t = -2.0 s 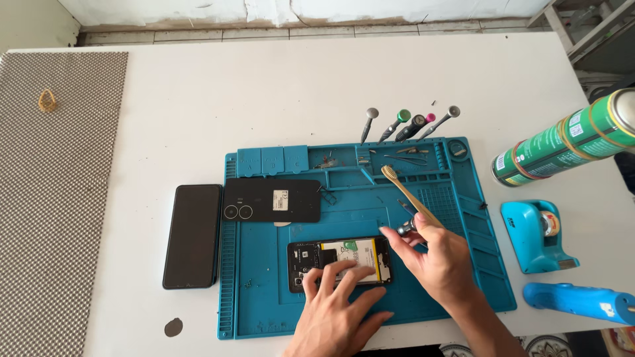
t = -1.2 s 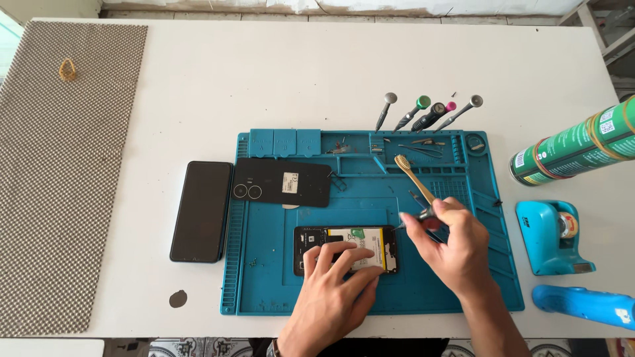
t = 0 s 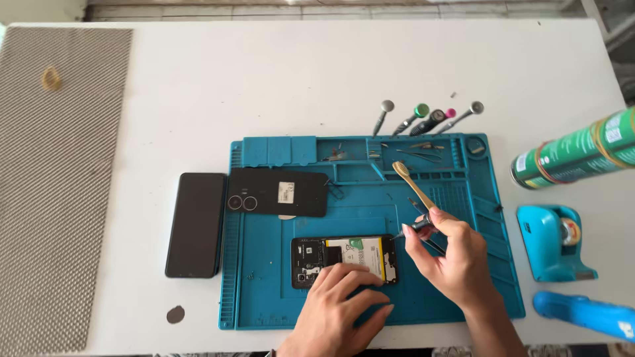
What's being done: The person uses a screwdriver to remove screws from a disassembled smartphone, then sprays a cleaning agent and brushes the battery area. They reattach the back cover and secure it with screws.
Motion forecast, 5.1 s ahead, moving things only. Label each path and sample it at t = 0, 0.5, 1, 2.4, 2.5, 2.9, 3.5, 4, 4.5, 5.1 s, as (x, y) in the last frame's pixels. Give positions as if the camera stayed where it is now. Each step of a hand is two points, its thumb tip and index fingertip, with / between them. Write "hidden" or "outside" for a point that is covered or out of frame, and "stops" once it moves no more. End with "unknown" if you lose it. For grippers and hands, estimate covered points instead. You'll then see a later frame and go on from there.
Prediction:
gray metal precision screwdriver: (418, 225) (420, 230) (424, 228) (425, 231) (430, 233) (415, 259) (432, 250) (434, 244) (424, 250) (414, 246)
left hand: (389, 312)/(381, 303) (384, 312)/(380, 301) (383, 318)/(379, 305) (378, 304)/(374, 293) (377, 303)/(373, 292) (374, 295)/(365, 275) (353, 289)/(349, 282) (297, 276)/(294, 257) (397, 324)/(394, 300) (396, 325)/(394, 302)
right hand: (407, 231)/(432, 216) (417, 243)/(441, 226) (411, 229)/(441, 218) (418, 236)/(445, 215) (425, 238)/(456, 217) (415, 267)/(442, 231) (430, 258)/(464, 229) (429, 250)/(462, 224) (410, 252)/(442, 234) (415, 259)/(441, 248)

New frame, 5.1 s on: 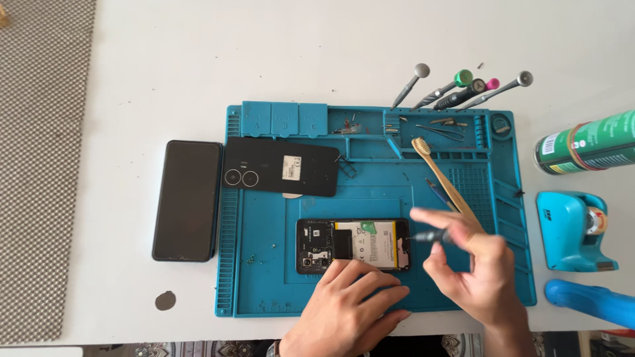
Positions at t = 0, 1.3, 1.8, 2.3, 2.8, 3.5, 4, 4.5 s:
gray metal precision screwdriver: (431, 236) (436, 237) (433, 235) (432, 237) (441, 228) (439, 252) (437, 242) (440, 243)
left hand: (404, 318)/(403, 293) (411, 337)/(414, 305) (402, 316)/(404, 301) (401, 309)/(399, 289) (402, 313)/(399, 290) (372, 283)/(367, 276) (254, 262)/(250, 258) (302, 277)/(300, 265)
right hand: (430, 249)/(464, 240) (433, 244)/(464, 230) (413, 237)/(451, 221) (439, 242)/(460, 228) (429, 236)/(469, 216) (436, 260)/(480, 225) (429, 248)/(438, 240) (422, 247)/(464, 227)

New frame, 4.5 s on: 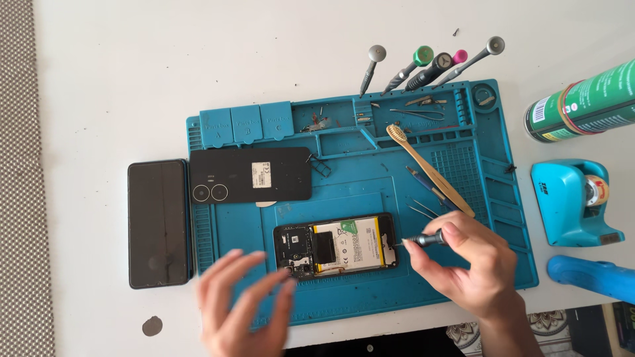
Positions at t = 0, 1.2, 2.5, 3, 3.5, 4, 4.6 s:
gray metal precision screwdriver: (425, 240) (412, 257) (419, 250) (432, 235) (432, 238) (438, 239) (432, 237)
left hand: (286, 287)/(282, 276) (383, 297)/(371, 269) (351, 284)/(370, 263) (356, 284)/(371, 262) (358, 282)/(371, 261) (363, 282)/(371, 261) (378, 282)/(371, 261)
right hand: (407, 243)/(446, 222) (413, 270)/(433, 254) (410, 260)/(447, 238) (414, 238)/(452, 223) (405, 245)/(463, 218) (428, 235)/(464, 216) (422, 238)/(445, 230)

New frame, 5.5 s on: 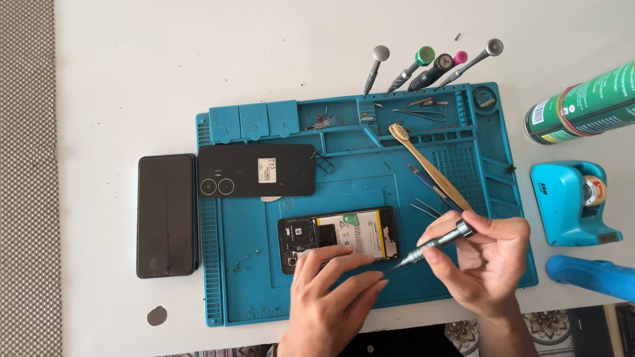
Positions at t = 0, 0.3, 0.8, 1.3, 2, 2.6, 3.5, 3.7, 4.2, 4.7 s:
gray metal precision screwdriver: (433, 246) (429, 234) (416, 233) (411, 237) (418, 238) (414, 235) (412, 244) (420, 236) (413, 240) (436, 234)
left hand: (380, 286)/(374, 277) (278, 265)/(276, 258) (243, 264)/(238, 260) (243, 272)/(245, 267) (392, 299)/(381, 291) (395, 304)/(386, 290) (412, 344)/(393, 329) (411, 345)/(391, 330) (409, 336)/(394, 320) (404, 324)/(392, 314)
right hand: (430, 247)/(471, 218) (421, 240)/(428, 227) (406, 235)/(440, 215) (390, 235)/(426, 225) (406, 245)/(434, 228) (412, 248)/(439, 227) (416, 250)/(415, 243) (398, 233)/(435, 214) (416, 249)/(441, 229) (432, 234)/(439, 222)

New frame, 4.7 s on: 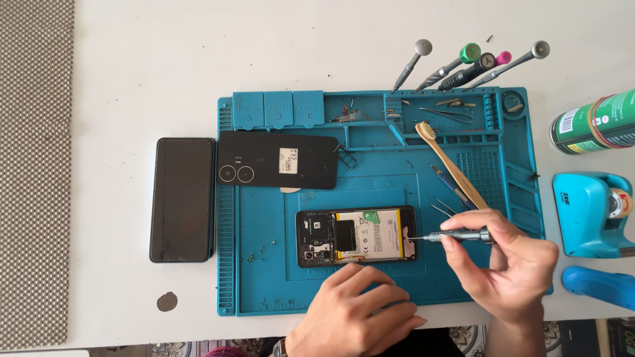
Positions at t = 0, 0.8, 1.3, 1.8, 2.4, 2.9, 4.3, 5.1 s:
gray metal precision screwdriver: (454, 236) (452, 255) (481, 241) (451, 244) (450, 248) (454, 258) (444, 260) (446, 266)
left hand: (420, 324)/(408, 313) (397, 284)/(386, 274) (286, 249)/(281, 243) (257, 242)/(253, 237) (377, 297)/(370, 276) (398, 308)/(393, 283) stops
right hand: (450, 235)/(458, 224) (455, 254)/(505, 225) (480, 238)/(533, 223) (451, 243)/(498, 221) (446, 242)/(481, 204) (428, 244)/(460, 257) (441, 268)/(468, 242) (445, 270)/(457, 250)

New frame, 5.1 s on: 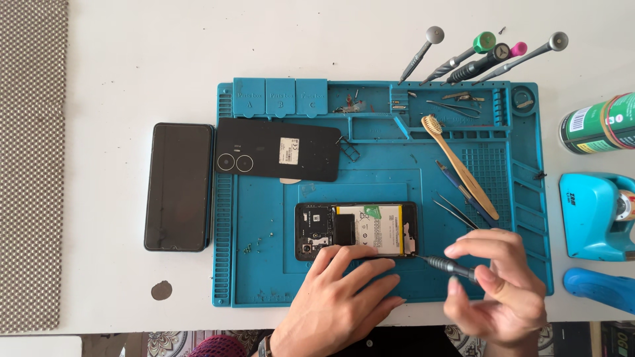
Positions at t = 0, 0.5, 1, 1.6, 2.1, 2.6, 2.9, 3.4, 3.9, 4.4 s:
gray metal precision screwdriver: (450, 267) (459, 258) (475, 263) (466, 254) (460, 266) (461, 265) (465, 255) (456, 251) (443, 262) (429, 266)
left hand: (398, 305)/(392, 281) (398, 305)/(392, 277) (397, 305)/(390, 285) (398, 307)/(393, 284) (387, 289)/(387, 264) (379, 289)/(370, 277) (278, 252)/(272, 243) (306, 257)/(291, 232) (353, 273)/(324, 240) (371, 301)/(351, 270)
right hand: (448, 270)/(464, 251) (447, 252)/(465, 254) (473, 264)/(542, 243) (466, 251)/(520, 237) (463, 267)/(517, 243) (468, 269)/(523, 246) (469, 254)/(520, 247) (454, 251)/(509, 232) (425, 257)/(460, 228) (423, 272)/(438, 246)

